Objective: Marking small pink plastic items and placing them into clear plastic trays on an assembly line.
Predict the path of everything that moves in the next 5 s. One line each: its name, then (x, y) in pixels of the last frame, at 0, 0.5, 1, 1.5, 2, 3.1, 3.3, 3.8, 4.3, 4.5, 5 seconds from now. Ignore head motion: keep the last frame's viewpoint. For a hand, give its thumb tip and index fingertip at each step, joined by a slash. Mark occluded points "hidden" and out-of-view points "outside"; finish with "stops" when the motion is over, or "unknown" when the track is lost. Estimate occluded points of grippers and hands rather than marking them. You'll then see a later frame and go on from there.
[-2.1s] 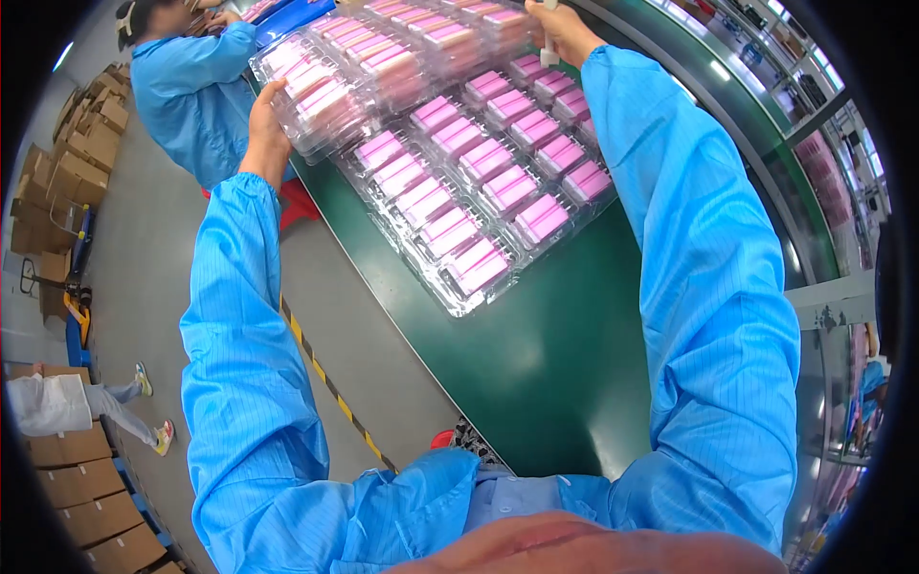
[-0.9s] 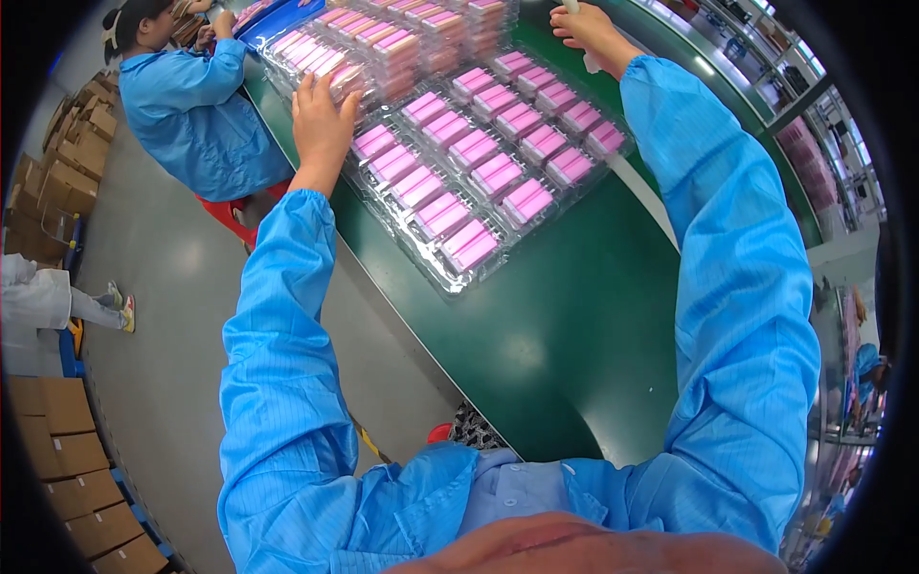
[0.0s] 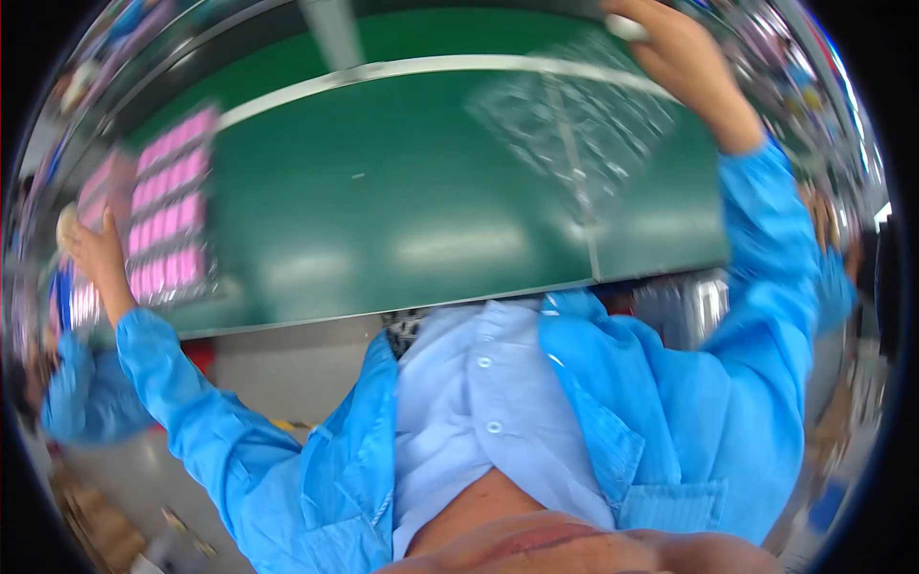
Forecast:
white pen-shaped tool: (626, 27) (646, 224) (616, 218) (538, 182) (542, 177) (600, 107) (565, 117) (556, 138) (680, 72) (697, 89) (615, 80)
clear plastic tray: (574, 122) (590, 120) (436, 191) (325, 252) (319, 229) (296, 181) stops
bunch of pink plastic pieces: hidden hidden hidden hidden hidden (715, 92) (715, 92) (715, 92) (679, 75) (659, 67) (589, 46)
left hand: (109, 224)/(81, 233) (554, 191)/(559, 169) (400, 301)/(401, 276) (351, 362)/(349, 340) (333, 295)/(306, 260) (532, 101)/(513, 68) (528, 88)/(512, 59) (538, 87)/(537, 65) (559, 101)/(548, 78) (565, 101)/(556, 80) (560, 70)/(537, 47)
right hand: (621, 25)/(610, 11) (635, 214)/(631, 194) (602, 210)/(591, 185) (525, 181)/(502, 166) (530, 175)/(514, 162) (597, 99)/(589, 105) (557, 118)/(559, 113) (553, 125)/(555, 116) (691, 81)/(691, 80) (700, 88)/(700, 86) (616, 68)/(616, 48)

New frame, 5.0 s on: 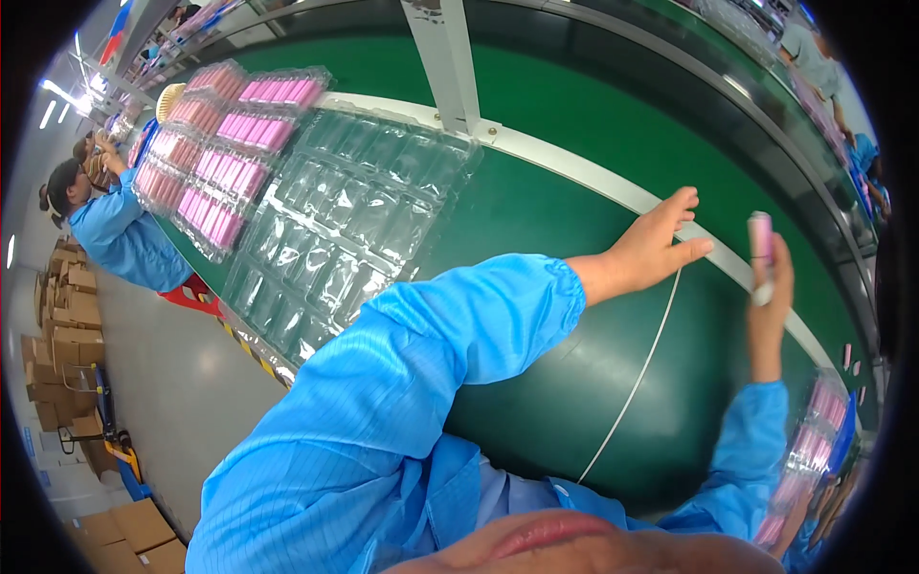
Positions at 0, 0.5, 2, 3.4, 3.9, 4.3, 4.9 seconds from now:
white pen-shaped tool: (762, 291) (723, 364) (746, 380) (750, 426) (746, 416) (743, 403) (741, 423)
bunch of pink plastic pieces: (761, 238) (690, 314) (692, 350) (692, 364) stops
left hand: (711, 258)/(705, 207) (705, 297)/(710, 288) (684, 352)/(695, 327) (676, 369)/(690, 344) (679, 374)/(691, 347) stops
right hand: (772, 278)/(786, 253) (717, 333)/(729, 326) (740, 360)/(735, 364) (766, 395)/(736, 408) (760, 389)/(736, 401) (747, 372)/(725, 388) (753, 397)/(726, 405)

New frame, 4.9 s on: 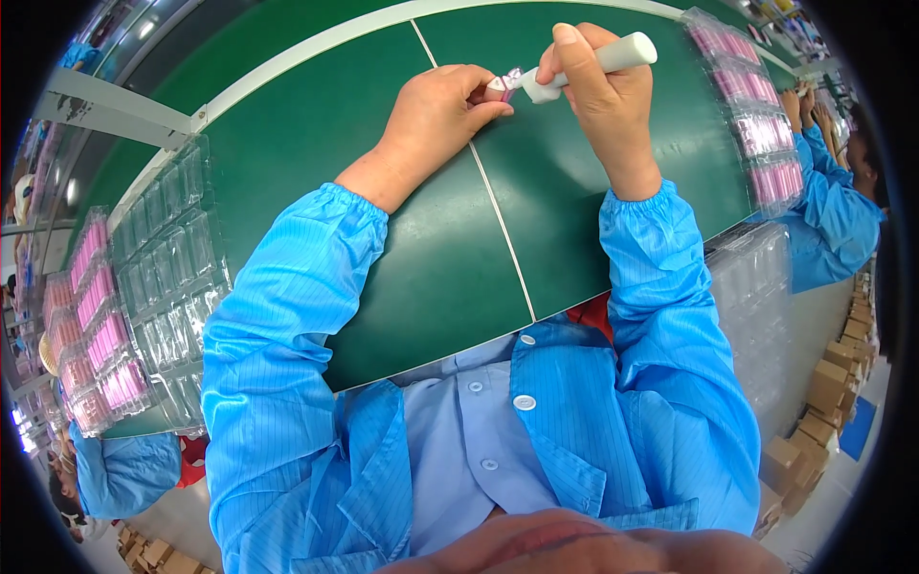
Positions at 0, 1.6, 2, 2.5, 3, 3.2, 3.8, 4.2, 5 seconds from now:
white pen-shaped tool: (586, 66) (560, 66) (595, 62) (629, 44) (562, 44) (543, 39) (509, 56) (493, 87) (591, 47)
bunch of pink plastic pieces: (501, 89) (508, 86) (511, 85) (487, 75) (362, 37) (173, 114) (185, 173) stops
bunch of pink plastic pieces: hidden hidden hidden hidden outside outside outside (505, 4) (496, 95)
left hand: (505, 113)/(491, 85) (511, 116)/(490, 102) (512, 117)/(491, 97) (489, 77)/(492, 66) (363, 22)/(370, 24) (188, 109)/(180, 109) outside outside (474, 90)/(492, 71)
right hand: (558, 31)/(553, 71) (517, 40)/(530, 81) (565, 26)/(556, 67) (635, 7)/(609, 35) (549, 25)/(538, 35) (530, 22)/(524, 31) (483, 62)/(498, 61) (486, 80)/(502, 68) (576, 15)/(565, 52)

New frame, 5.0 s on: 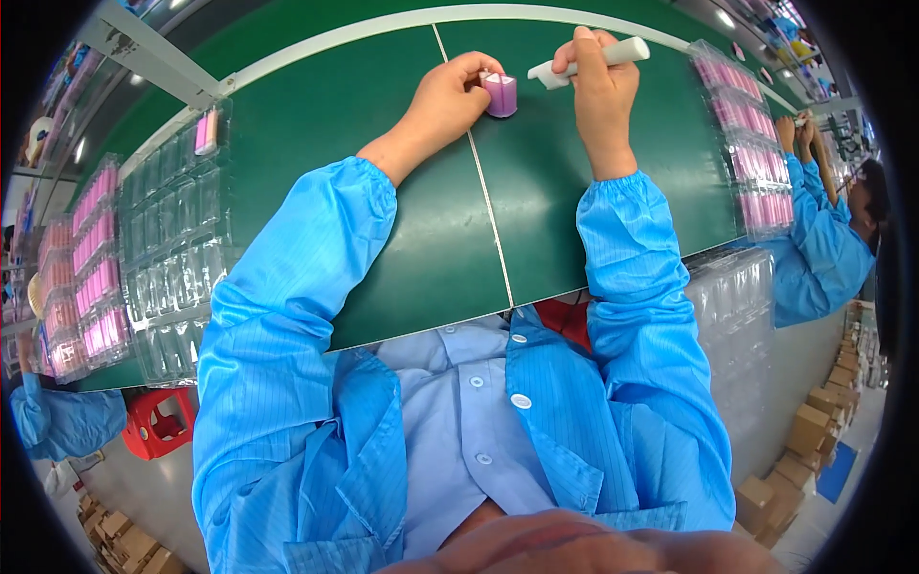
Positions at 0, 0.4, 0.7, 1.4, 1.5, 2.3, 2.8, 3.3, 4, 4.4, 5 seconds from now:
white pen-shaped tool: (589, 62) (594, 72) (575, 68) (585, 77) (574, 74) (586, 77) (619, 66) (574, 76) (532, 86) (541, 94) (610, 77)
bunch of pink plastic pieces: (500, 95) (514, 96) (516, 99) (519, 101) (518, 100) (528, 101) (518, 95) (371, 35) (184, 149) stops
bunch of pink plastic pieces: outside outside outside outside outside outside outside outside outside (574, 35) (510, 103)
left hand: (483, 94)/(501, 79) (501, 96)/(513, 82) (503, 101)/(516, 83) (521, 118)/(515, 101) (522, 117)/(510, 104) (526, 126)/(512, 105) (523, 103)/(516, 97) (373, 33)/(375, 36) (298, 29)/(292, 13) outside (502, 107)/(513, 86)
right hand: (577, 32)/(565, 65) (579, 42)/(567, 73) (556, 38)/(552, 75) (567, 51)/(557, 83) (553, 49)/(547, 83) (576, 48)/(560, 78) (621, 33)/(596, 61) (571, 47)/(558, 74) (507, 74)/(520, 92) (505, 85)/(526, 98) (602, 48)/(589, 72)

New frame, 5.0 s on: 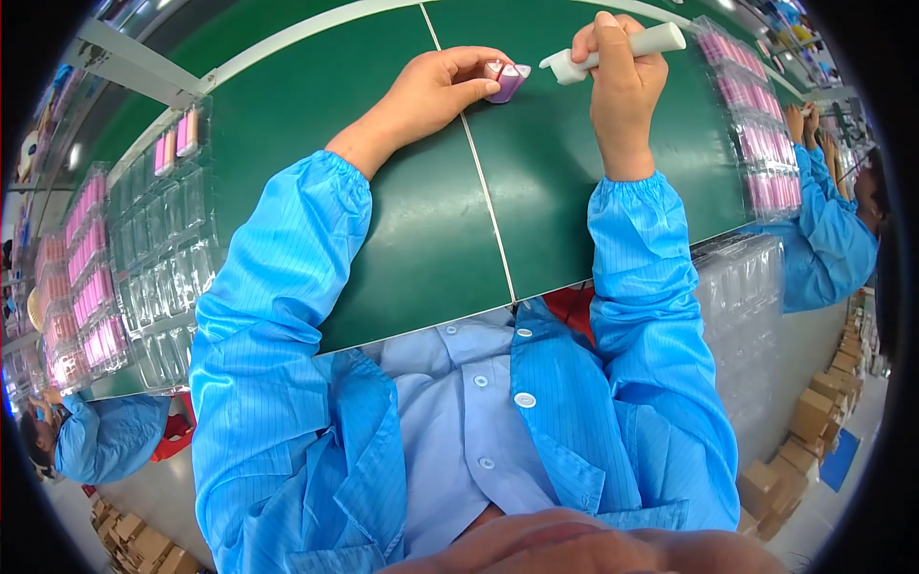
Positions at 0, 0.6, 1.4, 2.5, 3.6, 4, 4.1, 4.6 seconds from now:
white pen-shaped tool: (613, 52) (593, 53) (618, 57) (592, 59) (546, 42) (556, 51) (546, 48) (531, 49)
bunch of pink plastic pieces: (504, 80) (499, 80) (504, 79) (514, 78) (463, 54) (215, 56) (140, 124) (143, 142)
left hand: (495, 85)/(507, 63) (496, 87)/(506, 68) (506, 95)/(500, 73) (515, 102)/(499, 83) (460, 38)/(476, 40) (239, 52)/(237, 45) (162, 100)/(156, 94) (182, 108)/(173, 97)
right hand: (603, 21)/(589, 46) (583, 19)/(575, 48) (602, 21)/(585, 51) (586, 26)/(563, 54) (543, 12)/(526, 42) (559, 21)/(548, 48) (551, 19)/(542, 47) (524, 28)/(520, 56)

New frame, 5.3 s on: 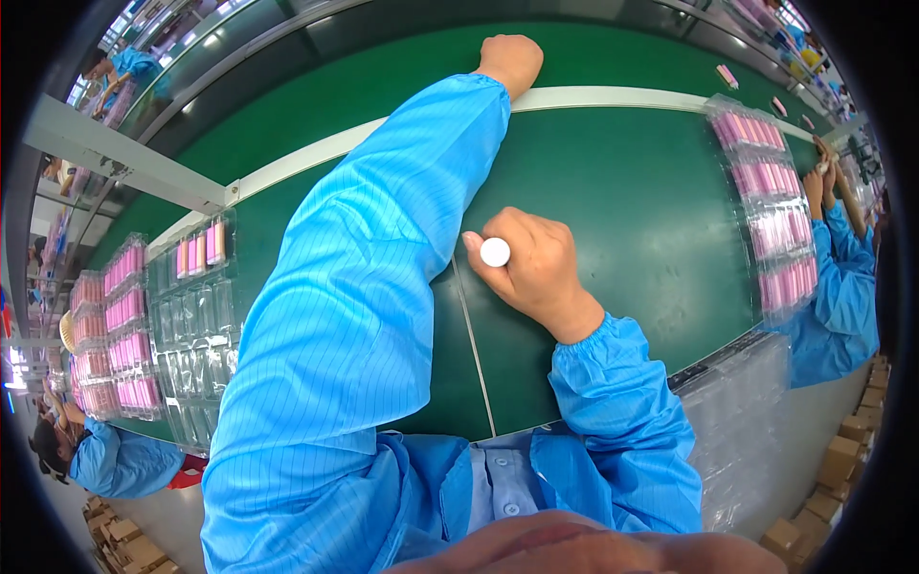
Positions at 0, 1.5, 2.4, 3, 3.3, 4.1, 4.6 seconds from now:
white pen-shaped tool: (494, 253) (533, 210) (545, 222) (590, 219) (539, 234) (542, 183) (518, 190)
bunch of pink plastic pieces: hidden (435, 257) (456, 258) (458, 260) (458, 258) (421, 246) (147, 266)
left hand: (521, 63)/(517, 55) (459, 234)/(464, 207) (487, 238)/(480, 213) (489, 241)/(476, 221) (486, 241)/(474, 223) (438, 190)/(462, 180) (175, 223)/(162, 215)
right hand: (466, 244)/(495, 243) (514, 184)/(509, 211) (524, 191)/(518, 220) (588, 184)/(564, 206) (527, 203)/(510, 228) (531, 159)/(519, 187) (524, 172)/(517, 199)

